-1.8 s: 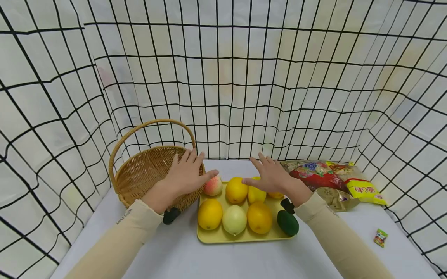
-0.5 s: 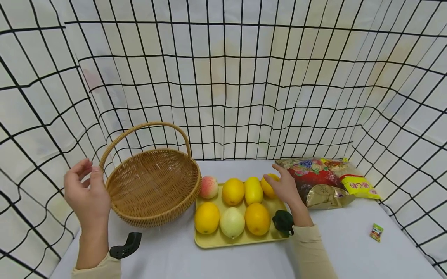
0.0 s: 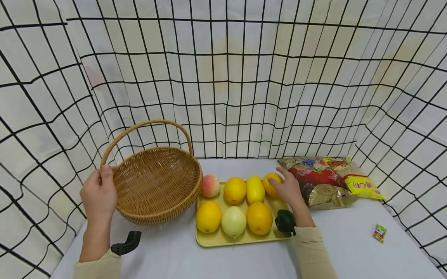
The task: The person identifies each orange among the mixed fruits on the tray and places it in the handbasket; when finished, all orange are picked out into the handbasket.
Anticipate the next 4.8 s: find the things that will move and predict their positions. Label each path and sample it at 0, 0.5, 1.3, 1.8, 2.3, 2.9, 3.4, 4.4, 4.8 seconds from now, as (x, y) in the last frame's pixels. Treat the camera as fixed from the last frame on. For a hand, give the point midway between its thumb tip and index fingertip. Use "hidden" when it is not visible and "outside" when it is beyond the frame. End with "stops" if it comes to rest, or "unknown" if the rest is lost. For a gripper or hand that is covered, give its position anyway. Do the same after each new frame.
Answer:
orange: (272, 184) (271, 184) (268, 172) (244, 175) (226, 183) (205, 180) (191, 179) (164, 188) (152, 195)
left hand: (103, 166) (102, 169) (108, 176) (108, 181) (105, 182) (103, 183) stops
right hand: (264, 172) (266, 179) (260, 168) (239, 171) (221, 179) (203, 175) (188, 174) (161, 183) (149, 190)

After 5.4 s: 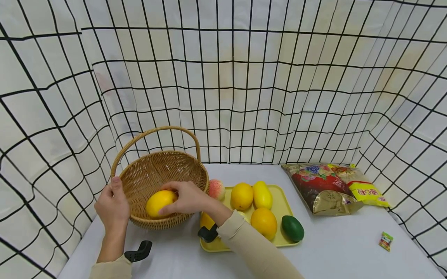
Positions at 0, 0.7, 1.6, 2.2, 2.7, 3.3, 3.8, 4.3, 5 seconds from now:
orange: (161, 204) (162, 211) (164, 194) stops
right hand: (152, 200) (152, 206) (159, 201) (193, 196) (222, 200) (252, 205) (255, 211) (252, 216) (253, 216)

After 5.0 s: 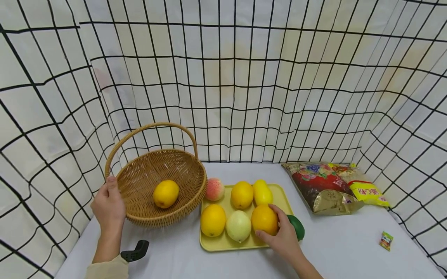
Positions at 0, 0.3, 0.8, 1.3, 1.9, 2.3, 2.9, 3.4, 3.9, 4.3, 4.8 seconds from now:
orange: (265, 220) (266, 217) (263, 209) (246, 197) (223, 186) (212, 182) (200, 178) (187, 182) (175, 187) (175, 191) (173, 194)
right hand: (254, 215) (254, 212) (251, 204) (235, 194) (214, 182) (204, 178) (190, 175) (176, 178) (163, 183) (162, 186) (160, 190)

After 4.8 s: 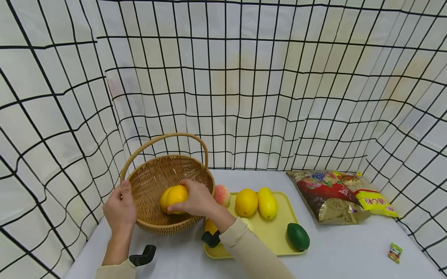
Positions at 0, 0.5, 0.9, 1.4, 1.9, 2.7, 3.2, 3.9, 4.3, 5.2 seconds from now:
orange: (179, 198) (179, 200) (178, 210) stops
orange: (246, 202) (246, 202) (246, 202) (246, 202) (246, 202) (246, 202) (246, 202) (245, 202) (246, 201) (244, 187)
right hand: (167, 194) (168, 195) (168, 194) (171, 190) (196, 189) (236, 179) (240, 185) (235, 196) (235, 197) (233, 181)

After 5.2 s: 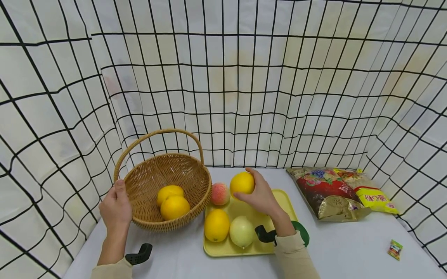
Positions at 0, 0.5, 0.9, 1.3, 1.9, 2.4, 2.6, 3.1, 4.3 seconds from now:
orange: (242, 185) (226, 186) (209, 191) (201, 189) (194, 191) (194, 191) (194, 191) (190, 199) (190, 199)
right hand: (232, 179) (217, 177) (201, 185) (192, 183) (182, 187) (181, 187) (182, 188) (188, 186) (232, 173)

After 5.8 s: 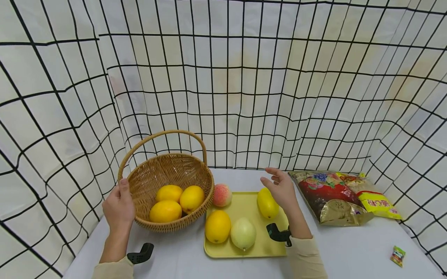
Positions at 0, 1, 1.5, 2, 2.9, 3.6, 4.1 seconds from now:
orange: (218, 227) (218, 227) (216, 226) (215, 226) (233, 187) (221, 190) (209, 185)
right hand: (254, 173) (209, 213) (205, 222) (203, 221) (223, 184) (210, 185) (200, 180)

